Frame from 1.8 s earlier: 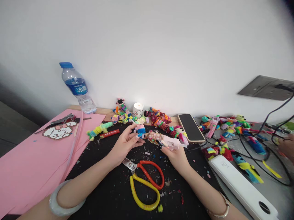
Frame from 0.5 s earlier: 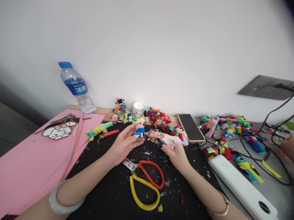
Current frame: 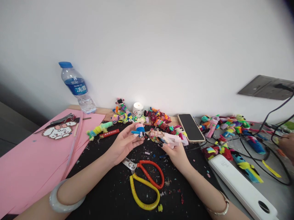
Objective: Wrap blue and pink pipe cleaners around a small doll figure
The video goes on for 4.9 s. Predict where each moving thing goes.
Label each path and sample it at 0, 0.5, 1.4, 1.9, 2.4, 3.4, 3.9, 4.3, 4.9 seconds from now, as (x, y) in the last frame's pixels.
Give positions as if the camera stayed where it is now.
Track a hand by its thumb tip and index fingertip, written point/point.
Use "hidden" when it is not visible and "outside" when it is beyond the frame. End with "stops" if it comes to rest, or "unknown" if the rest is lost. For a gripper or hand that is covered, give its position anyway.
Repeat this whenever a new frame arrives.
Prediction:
small doll wrapped in blue and pink pipe cleaners: (140, 130) (139, 129) (148, 142) (149, 143) (150, 143) (149, 144) (150, 145) stops
pale pink hot glue gun: (166, 138) (164, 140) (156, 142) stops
left hand: (138, 134)/(139, 123) (137, 132)/(137, 122) (147, 148)/(150, 136) (148, 148)/(150, 136) (148, 148)/(150, 135) (150, 153)/(149, 139) (152, 155)/(152, 139) stops
right hand: (160, 143)/(158, 136) (162, 143)/(161, 142) (154, 160)/(155, 157) (162, 149)/(160, 153) (161, 147)/(159, 149) (159, 147)/(159, 150) (157, 149)/(157, 154) stops

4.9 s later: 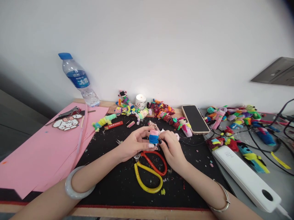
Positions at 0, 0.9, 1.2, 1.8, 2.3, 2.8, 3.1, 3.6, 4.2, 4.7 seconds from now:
left hand: (154, 146)/(155, 130) (154, 149)/(156, 132) (154, 149)/(155, 132) (153, 152)/(156, 133) (153, 149)/(157, 131) (153, 149)/(157, 131) (153, 149)/(157, 131) (153, 149)/(157, 132) (154, 143)/(154, 129) (153, 143)/(153, 131)
right hand: (160, 139)/(159, 144) (159, 142)/(151, 144) (160, 142)/(151, 143) (160, 145)/(152, 145) (159, 146)/(153, 144) (158, 145)/(153, 144) (159, 145)/(154, 147) (159, 146)/(153, 146) (159, 141)/(158, 141) (160, 142)/(160, 145)

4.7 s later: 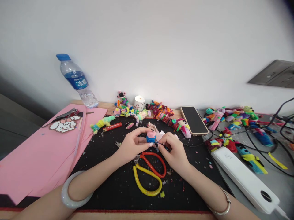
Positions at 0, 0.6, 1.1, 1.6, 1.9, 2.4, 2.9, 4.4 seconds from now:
small doll wrapped in blue and pink pipe cleaners: (151, 137) (151, 136) (154, 140) (154, 140) (147, 129) (143, 126) stops
pale pink hot glue gun: (158, 135) (158, 135) (158, 135) (158, 135) (158, 138) (159, 135) (166, 135) (167, 132)
left hand: (153, 145)/(152, 133) (152, 143)/(152, 130) (152, 146)/(156, 131) (153, 145)/(155, 131) (147, 135)/(147, 122) (144, 130)/(142, 118) stops
right hand: (159, 144)/(159, 147) (162, 146)/(157, 145) (162, 143)/(157, 133) (161, 144)/(158, 133) (166, 141)/(161, 129) (165, 139)/(162, 130) (162, 139)/(164, 140) (163, 138)/(162, 135)

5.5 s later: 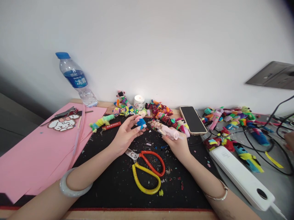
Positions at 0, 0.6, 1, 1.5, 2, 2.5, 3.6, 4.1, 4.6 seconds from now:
small doll wrapped in blue and pink pipe cleaners: (141, 123) (144, 126) (150, 136) (150, 136) (152, 138) stops
pale pink hot glue gun: (166, 131) (157, 133) (157, 130) stops
left hand: (142, 127)/(140, 116) (144, 131)/(143, 120) (150, 142)/(152, 130) (149, 141)/(151, 130) (151, 144)/(152, 131) (152, 144)/(151, 133) (151, 142)/(153, 132) stops
right hand: (163, 134)/(163, 134) (162, 139)/(161, 127) (155, 148)/(158, 145) (161, 142)/(159, 143) (162, 140)/(160, 142) (161, 142)/(160, 144) (160, 142)/(159, 143) stops

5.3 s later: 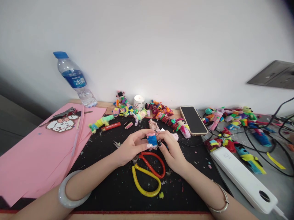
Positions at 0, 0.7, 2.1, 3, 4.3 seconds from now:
small doll wrapped in blue and pink pipe cleaners: (152, 139) (152, 139) (152, 138) (149, 131) (143, 126)
left hand: (151, 145)/(154, 132) (151, 145)/(154, 132) (152, 145)/(154, 131) (149, 138)/(150, 126) (145, 131)/(143, 120)
right hand: (159, 143)/(155, 142) (157, 142)/(152, 143) (159, 142)/(157, 144) (162, 141)/(156, 137) (167, 138)/(163, 127)

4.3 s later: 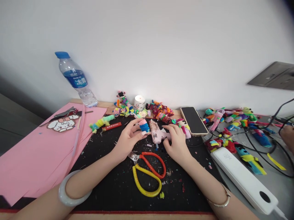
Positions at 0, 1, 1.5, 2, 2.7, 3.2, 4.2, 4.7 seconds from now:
small doll wrapped in blue and pink pipe cleaners: (144, 126) (142, 124) (143, 125) (142, 125) (140, 123) (145, 129) (151, 138) (151, 138)
pale pink hot glue gun: (158, 134) (167, 134) (167, 134) (167, 134) (165, 132) (158, 134) stops
left hand: (146, 131)/(144, 120) (142, 128)/(142, 119) (143, 129)/(143, 120) (142, 129)/(143, 120) (140, 127)/(140, 118) (147, 134)/(146, 122) (152, 145)/(153, 133) (151, 145)/(152, 132)
right hand: (167, 138)/(163, 127) (162, 138)/(164, 137) (162, 139)/(163, 137) (162, 139)/(161, 134) (165, 135)/(164, 131) (164, 140)/(162, 129) (160, 147)/(161, 147) (160, 145)/(160, 146)

